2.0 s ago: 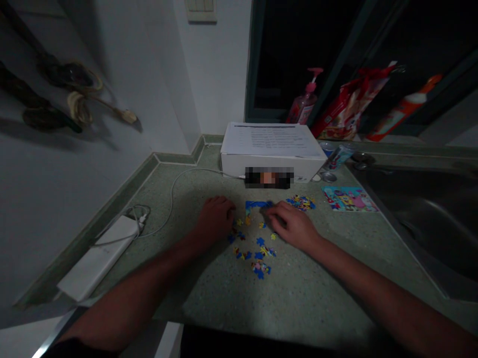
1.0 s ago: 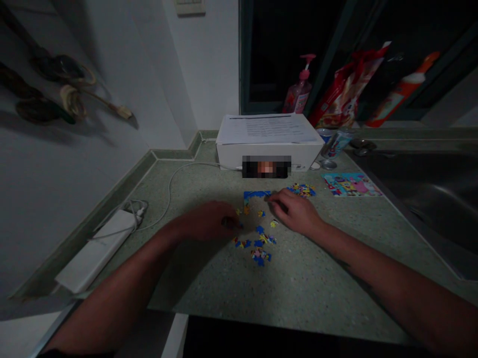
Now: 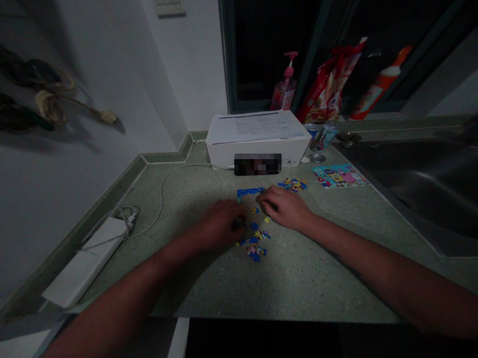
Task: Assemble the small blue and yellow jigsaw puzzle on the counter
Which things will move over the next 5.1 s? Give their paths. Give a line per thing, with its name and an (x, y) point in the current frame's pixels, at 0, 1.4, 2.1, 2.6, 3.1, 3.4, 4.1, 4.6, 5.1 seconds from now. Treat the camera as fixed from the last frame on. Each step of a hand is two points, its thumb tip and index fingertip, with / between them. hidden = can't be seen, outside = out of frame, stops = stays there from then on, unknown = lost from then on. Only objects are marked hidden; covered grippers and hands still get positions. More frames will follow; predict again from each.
left hand: (241, 228)/(247, 228) (234, 221)/(234, 225) (233, 215)/(234, 222) (239, 221)/(239, 220) (236, 222)/(239, 221) (235, 219)/(237, 221) (233, 211)/(236, 218) (235, 215)/(238, 222) (225, 208)/(227, 214)
right hand: (264, 203)/(257, 204) (252, 220)/(249, 219) (250, 218)/(247, 216) (249, 221)/(247, 221) (248, 221)/(242, 219) (247, 222)/(242, 218) (246, 217)/(242, 214) (250, 215)/(244, 216) (257, 211)/(251, 211)

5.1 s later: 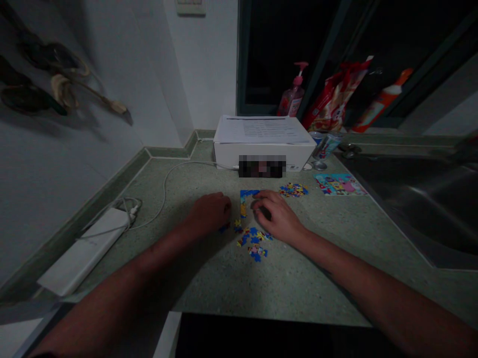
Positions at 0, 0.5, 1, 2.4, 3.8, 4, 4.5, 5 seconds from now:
left hand: (228, 206)/(229, 213) (230, 217)/(233, 223) (251, 249)/(246, 251) (227, 233)/(225, 234) (244, 230)/(245, 232) (242, 228)/(244, 233) (242, 207)/(245, 206) (244, 208)/(245, 207)

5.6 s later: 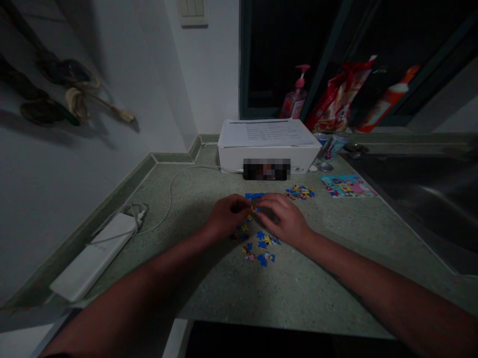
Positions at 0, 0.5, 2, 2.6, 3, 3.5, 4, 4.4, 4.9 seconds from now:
pink and blue puzzle piece: (250, 257) (250, 257) (250, 257) (250, 257) (250, 257) (250, 257) (252, 242) (254, 230) (256, 215)
left hand: (250, 210)/(250, 210) (246, 205)/(248, 205) (245, 215)/(248, 221) (242, 212)/(244, 218) (238, 212)/(240, 217) (232, 227)/(235, 230) unknown
right hand: (259, 213)/(252, 208) (260, 211)/(254, 213) (260, 210)/(255, 214) (263, 211)/(256, 213) (268, 214)/(255, 218) (269, 216)/(254, 218) (273, 215)/(257, 214) (273, 214)/(258, 213) (264, 220)/(251, 215)

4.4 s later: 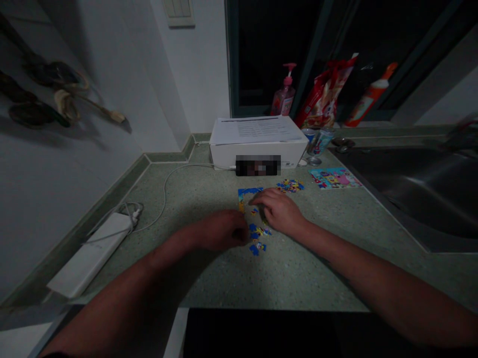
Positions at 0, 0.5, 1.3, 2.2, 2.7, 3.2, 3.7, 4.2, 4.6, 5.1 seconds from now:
pink and blue puzzle piece: (246, 222) (248, 209) (250, 207) (244, 203) (248, 209) (248, 205) (247, 207) (253, 200) (246, 231) (247, 231)
left hand: (243, 240)/(243, 249) (245, 214)/(246, 216) (245, 208)/(245, 208) (242, 205)/(244, 203) (245, 207)/(244, 211) (245, 205)/(243, 211) (243, 206)/(243, 212) (239, 203)/(240, 205) stops
right hand: (265, 207)/(250, 207) (255, 213)/(243, 209) (253, 208)/(248, 209) (252, 211)/(244, 209) (251, 211)/(246, 211) (253, 209)/(245, 207) (252, 211)/(243, 208) (255, 204)/(251, 200) (249, 231)/(247, 227) (256, 213)/(249, 214)

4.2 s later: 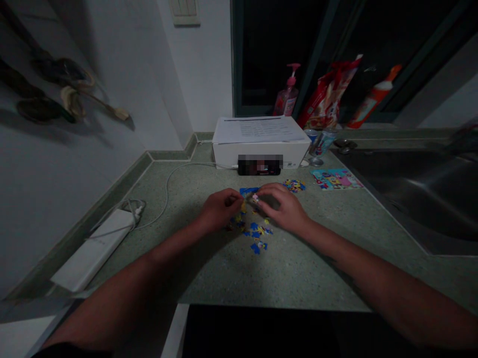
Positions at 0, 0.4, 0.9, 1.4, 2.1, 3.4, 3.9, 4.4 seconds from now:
pink and blue puzzle piece: (255, 199) (247, 230) stops
yellow puzzle piece with blue edge: (240, 224) hidden hidden hidden (242, 215) (244, 212) stops
left hand: (240, 201)/(242, 204) (238, 201)/(241, 201) (239, 202)/(242, 202) (238, 203)/(243, 204) (236, 213)/(242, 220) stops
right hand: (257, 203)/(252, 199) (250, 230)/(248, 226) (258, 212)/(250, 213) (258, 214)/(254, 214) (256, 215)/(250, 215) (253, 213)/(247, 211) stops

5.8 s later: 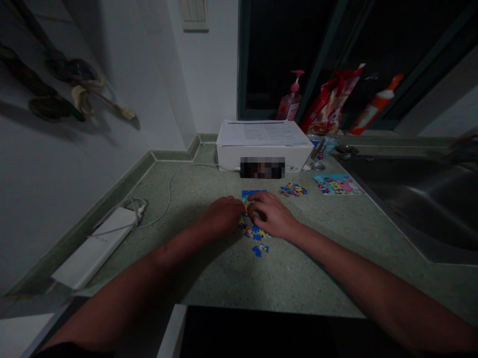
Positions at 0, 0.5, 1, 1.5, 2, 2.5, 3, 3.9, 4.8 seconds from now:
left hand: (236, 215)/(243, 219) (235, 211)/(244, 214) (226, 214)/(227, 218) (230, 223)/(231, 227) (236, 222)/(237, 224) (237, 221)/(241, 221) (235, 220)/(239, 220) (242, 213)/(249, 214) (250, 234)/(251, 236)
right hand: (254, 215)/(249, 216) (262, 209)/(255, 209) (264, 208)/(258, 209) (264, 209)/(257, 211) (264, 208)/(257, 210) (263, 208)/(256, 210) (263, 209)/(256, 212) (251, 219)/(244, 215) (269, 215)/(264, 218)

